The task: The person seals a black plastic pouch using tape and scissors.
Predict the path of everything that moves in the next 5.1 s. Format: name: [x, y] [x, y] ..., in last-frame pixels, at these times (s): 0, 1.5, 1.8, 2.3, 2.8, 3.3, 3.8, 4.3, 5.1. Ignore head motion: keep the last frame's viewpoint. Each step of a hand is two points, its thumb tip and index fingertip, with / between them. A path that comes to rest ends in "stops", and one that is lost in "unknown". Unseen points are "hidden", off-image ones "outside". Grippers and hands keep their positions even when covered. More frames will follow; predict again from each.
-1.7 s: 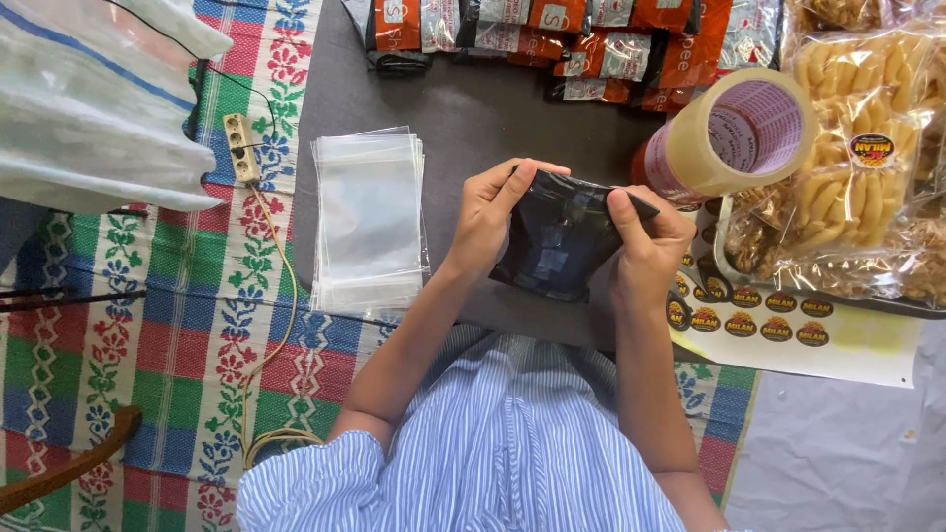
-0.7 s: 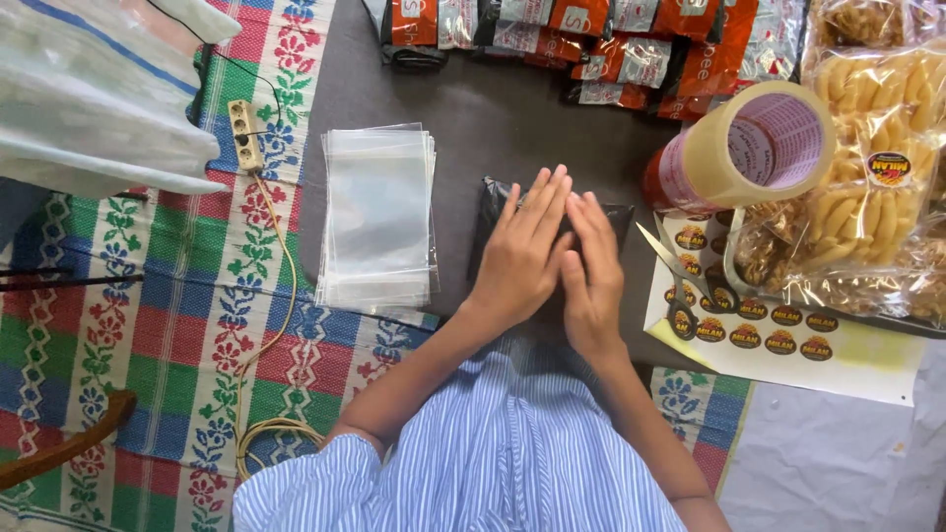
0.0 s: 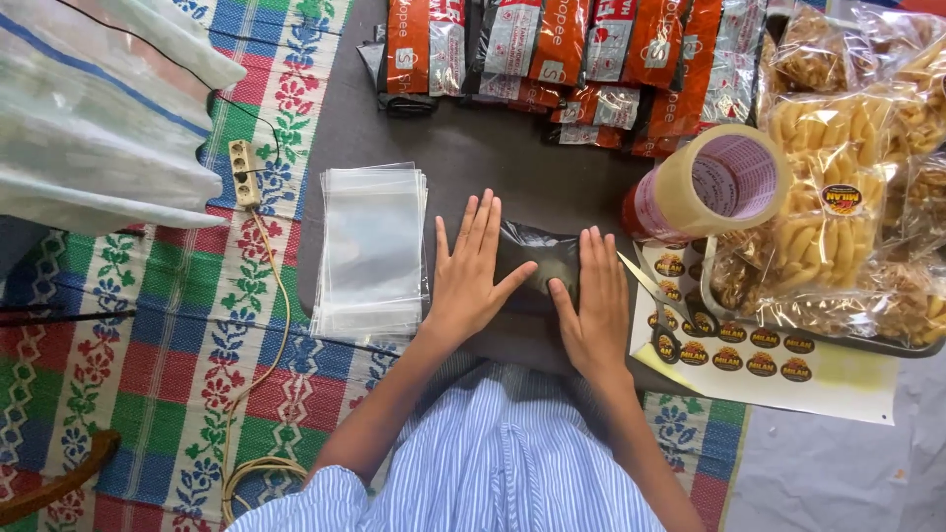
black plastic pouch: [535, 266] [542, 264] [542, 264] [542, 264] [542, 264] [542, 264] [548, 274] [556, 301] [543, 305]
left hand: [537, 265]/[501, 203] [446, 268]/[393, 216] [419, 281]/[383, 225] [407, 274]/[378, 230] [449, 269]/[420, 204] [581, 324]/[596, 239] [563, 312]/[583, 246] [545, 315]/[552, 282] [544, 294]/[547, 275]
right hand: [553, 280]/[581, 235] [612, 280]/[606, 267] [575, 283]/[566, 275] [509, 309]/[499, 303] [647, 283]/[636, 276] [626, 287]/[627, 266] [600, 332]/[605, 286] [610, 307]/[607, 297] [631, 279]/[612, 267]

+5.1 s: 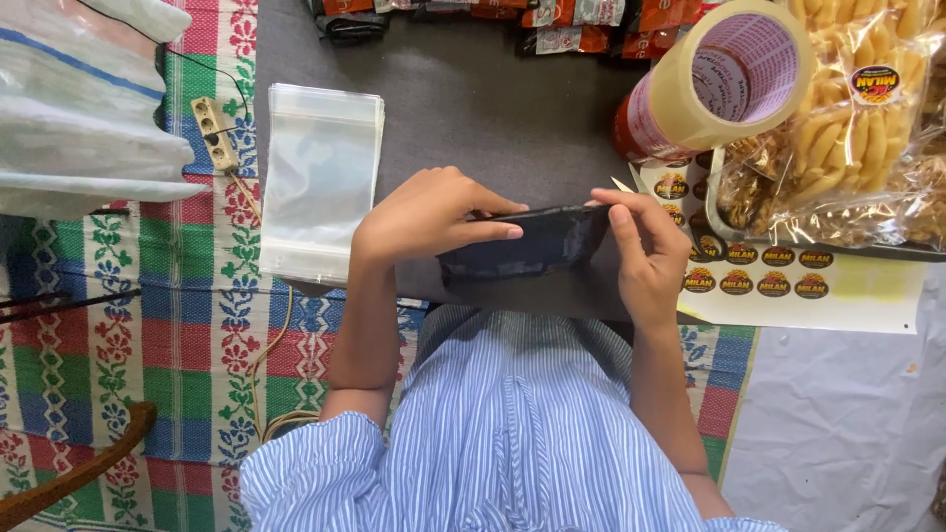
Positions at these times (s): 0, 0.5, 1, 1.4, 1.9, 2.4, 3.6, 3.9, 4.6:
black plastic pouch: [525, 244] [519, 213] stops
roll of clear packing tape: [735, 71] [735, 71] [733, 68] [732, 65] [733, 67] [743, 63] [734, 74] [736, 78] [730, 92]
left hand: [521, 232]/[525, 210] [628, 143]/[637, 61] [665, 91]/[679, 53] [669, 62]/[677, 54] [664, 70]/[671, 63] [664, 77]/[664, 80] [652, 93]/[646, 81] [653, 102]/[650, 80] [650, 111]/[643, 99]
right hand: [620, 203]/[599, 192] [756, 171]/[780, 149] [715, 125]/[736, 84] [712, 119]/[712, 93] [704, 121]/[706, 101] [705, 115]/[708, 95] [666, 129]/[718, 126] [669, 126]/[715, 127] [658, 125]/[712, 130]

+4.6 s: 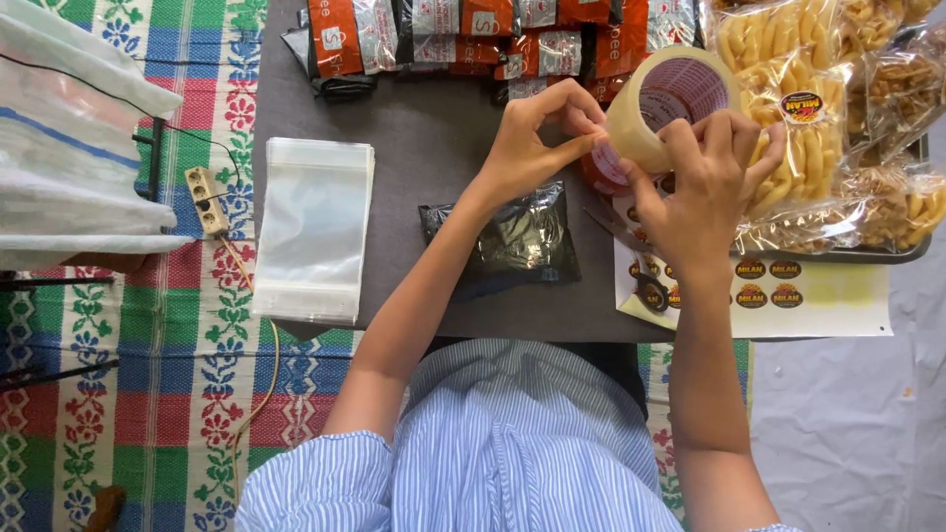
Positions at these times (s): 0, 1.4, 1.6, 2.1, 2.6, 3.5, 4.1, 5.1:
black-handled scissors: [643, 263] [645, 263] [640, 273] [735, 112] [663, 95] [628, 115] stops
left hand: [610, 135]/[603, 125] [606, 120]/[608, 112] [602, 121]/[607, 114] [607, 118]/[612, 114] [604, 117]/[612, 108] [600, 118]/[606, 114] [602, 115]/[605, 111] [567, 80]/[568, 80]
right hand: [620, 151]/[668, 152] [647, 299]/[667, 266] [660, 317]/[676, 277] [773, 164]/[747, 82] [721, 75]/[667, 65] [700, 66]/[706, 96] [701, 76]/[710, 104] [713, 98]/[707, 115]

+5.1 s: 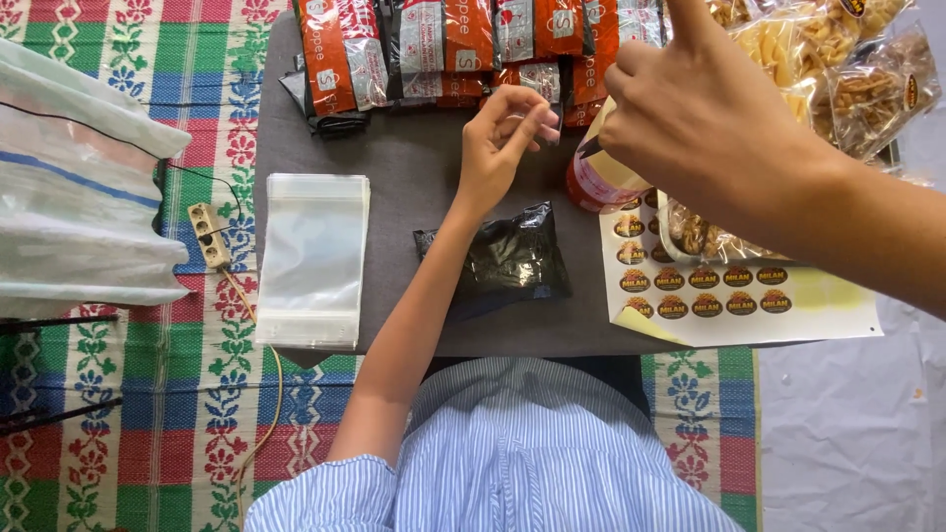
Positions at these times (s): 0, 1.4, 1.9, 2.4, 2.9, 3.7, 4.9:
black-handled scissors: [597, 145] [633, 248] [620, 240] [619, 247] [617, 248] [635, 264] [625, 268]
small piece of clear tape: [553, 118] [567, 162] [572, 189] [577, 196] [578, 200] [553, 148] [562, 203]
left hand: [542, 113]/[543, 113] [572, 170]/[562, 150] [576, 206]/[575, 179] [574, 212]/[580, 185] [570, 216]/[581, 188] [544, 173]/[552, 144] [550, 202]/[558, 177]
right hand: [674, 126]/[670, 141] [631, 295]/[636, 246] [626, 291]/[624, 249] [624, 294]/[620, 252] [623, 294]/[619, 252] [653, 300]/[658, 266] [572, 223]/[572, 225]

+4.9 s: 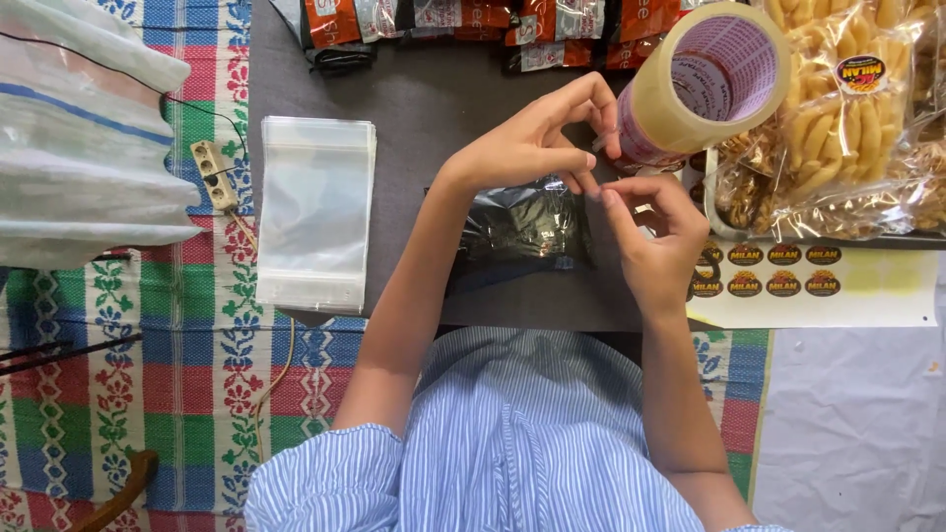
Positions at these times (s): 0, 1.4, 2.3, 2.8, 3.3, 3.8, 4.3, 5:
black plastic pouch: [513, 228] [513, 228] [513, 228] [523, 226] [529, 217] stops
small piece of clear tape: [602, 166] [605, 97] [626, 173] [621, 169] [605, 216] [624, 207] [604, 219] [620, 213]
left hand: [588, 163]/[601, 134] [599, 110]/[604, 93] [562, 133]/[566, 118] [556, 212]/[557, 191] [566, 240]/[581, 209] [587, 217]/[585, 219] [590, 207]/[592, 212] [590, 210]/[594, 214]
right hand: [609, 189]/[610, 191] [670, 139]/[750, 71] [636, 178]/[623, 179] [605, 206]/[639, 162] [610, 225]/[653, 175] [631, 215]/[661, 175] [605, 216]/[609, 219] [629, 206]/[623, 220]

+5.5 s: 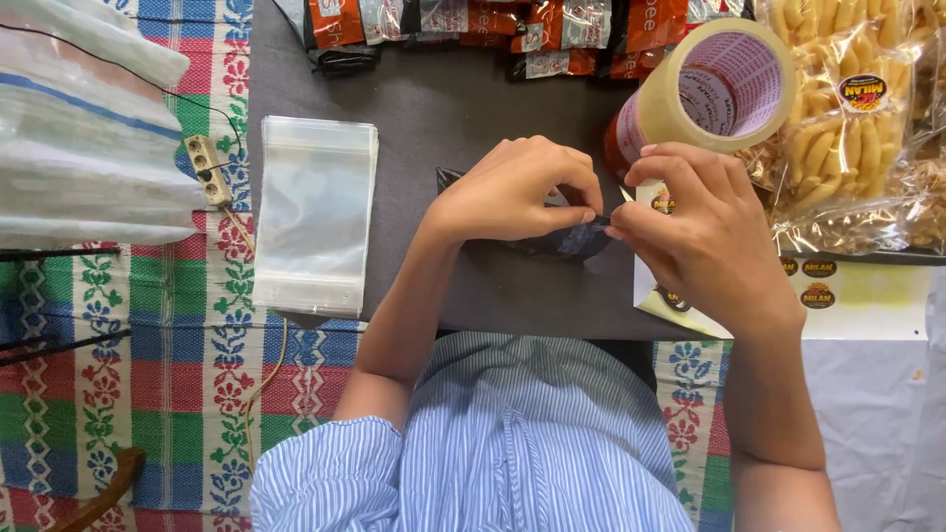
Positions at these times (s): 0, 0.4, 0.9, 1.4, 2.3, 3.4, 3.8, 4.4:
left hand: [584, 208]/[586, 226] [582, 209]/[584, 225] [572, 202]/[584, 225] [585, 215]/[581, 227] [588, 230]/[592, 233] [599, 222]/[591, 232] stops
right hand: [610, 221]/[632, 229] [610, 213]/[630, 221] [611, 213]/[630, 219] [609, 211]/[631, 218] [605, 235]/[612, 221] [616, 226]/[613, 242] [610, 227]/[607, 228] [602, 231]/[606, 225]

